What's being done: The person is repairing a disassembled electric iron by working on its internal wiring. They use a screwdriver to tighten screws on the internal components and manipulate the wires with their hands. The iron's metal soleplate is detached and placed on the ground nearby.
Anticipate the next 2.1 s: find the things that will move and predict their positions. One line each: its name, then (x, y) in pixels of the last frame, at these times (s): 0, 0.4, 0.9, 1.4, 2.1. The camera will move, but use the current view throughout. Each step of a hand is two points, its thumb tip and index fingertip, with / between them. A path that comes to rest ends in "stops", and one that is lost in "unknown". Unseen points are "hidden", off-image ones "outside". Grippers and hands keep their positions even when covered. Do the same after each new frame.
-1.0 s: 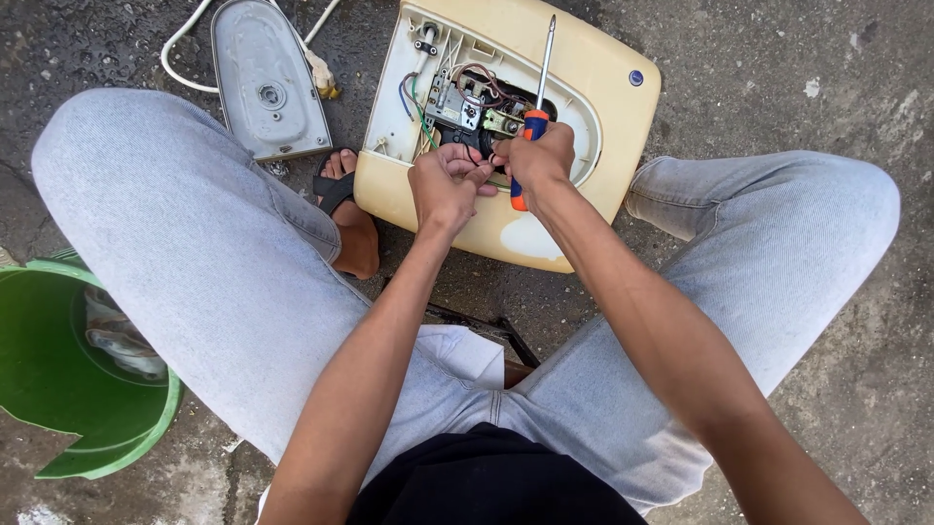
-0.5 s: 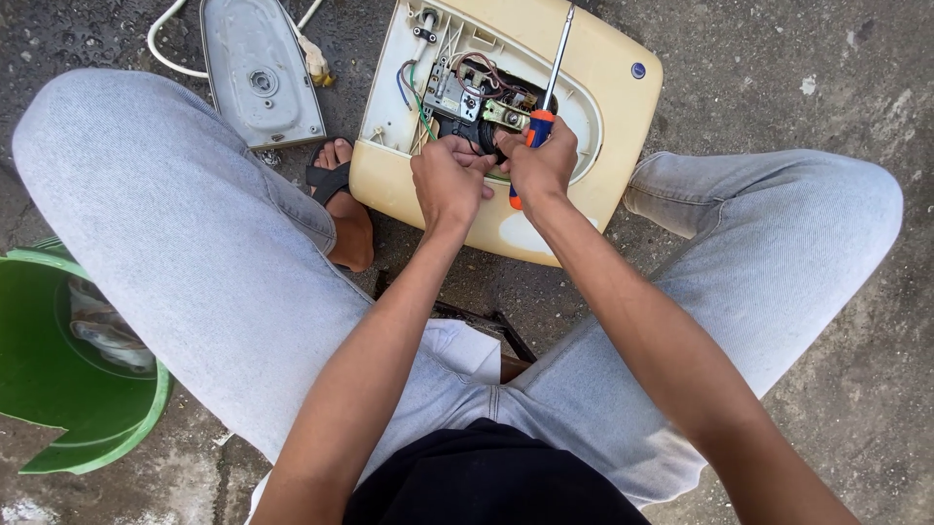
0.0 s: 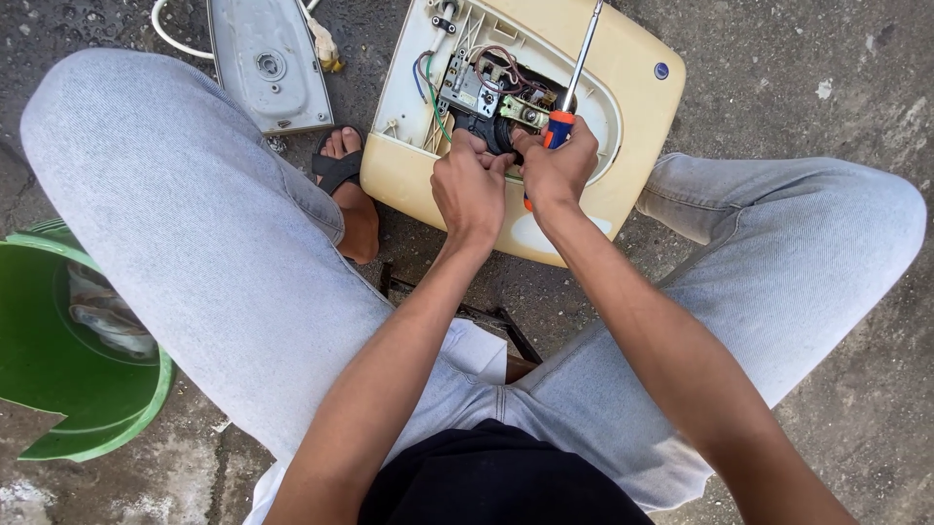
left hand: (508, 162)/(484, 153) (507, 159)/(492, 143) (507, 158)/(490, 151) (505, 159)/(491, 145) (489, 160)/(479, 138)

